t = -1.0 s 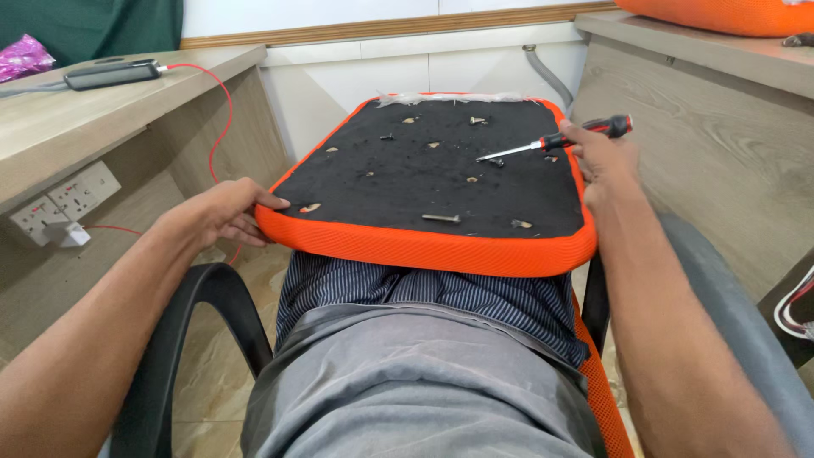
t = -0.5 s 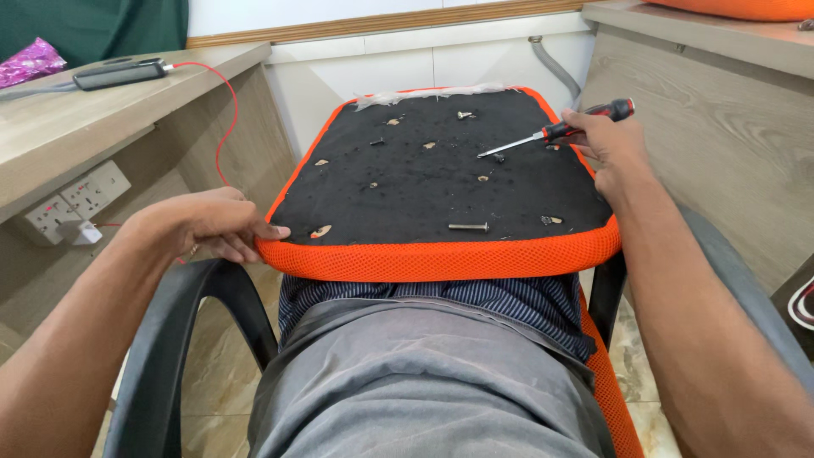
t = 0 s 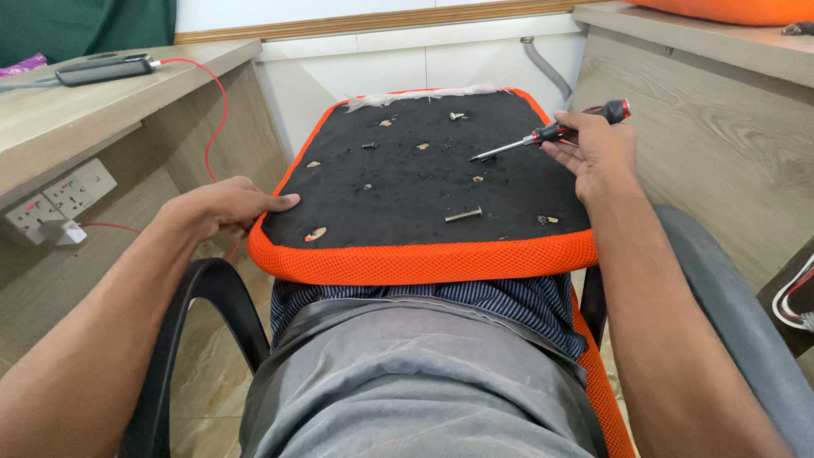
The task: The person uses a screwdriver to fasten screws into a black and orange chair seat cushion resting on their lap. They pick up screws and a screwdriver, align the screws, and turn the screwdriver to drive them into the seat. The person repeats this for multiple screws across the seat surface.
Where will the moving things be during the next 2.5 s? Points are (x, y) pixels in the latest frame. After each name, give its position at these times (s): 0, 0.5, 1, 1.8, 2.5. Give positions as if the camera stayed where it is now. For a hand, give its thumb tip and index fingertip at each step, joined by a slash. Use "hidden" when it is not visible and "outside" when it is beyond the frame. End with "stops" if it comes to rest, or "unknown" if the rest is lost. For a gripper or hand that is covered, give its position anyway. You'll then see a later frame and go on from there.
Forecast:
black and orange seat cushion: (426, 178) (409, 193) stops
red and black screwdriver: (553, 132) (535, 147) (530, 147) (550, 145) (436, 147)
small black screw: (485, 159) (485, 159) (485, 159) (467, 190) (329, 168)
left hand: (298, 203)/(260, 227) (301, 214)/(273, 205) (463, 220)/(444, 177) (469, 207)/(469, 202) (316, 172)/(322, 171)
right hand: (560, 114)/(570, 119) (547, 122)/(549, 128) (544, 118)/(544, 126) (568, 115)/(567, 121) (452, 130)/(452, 133)

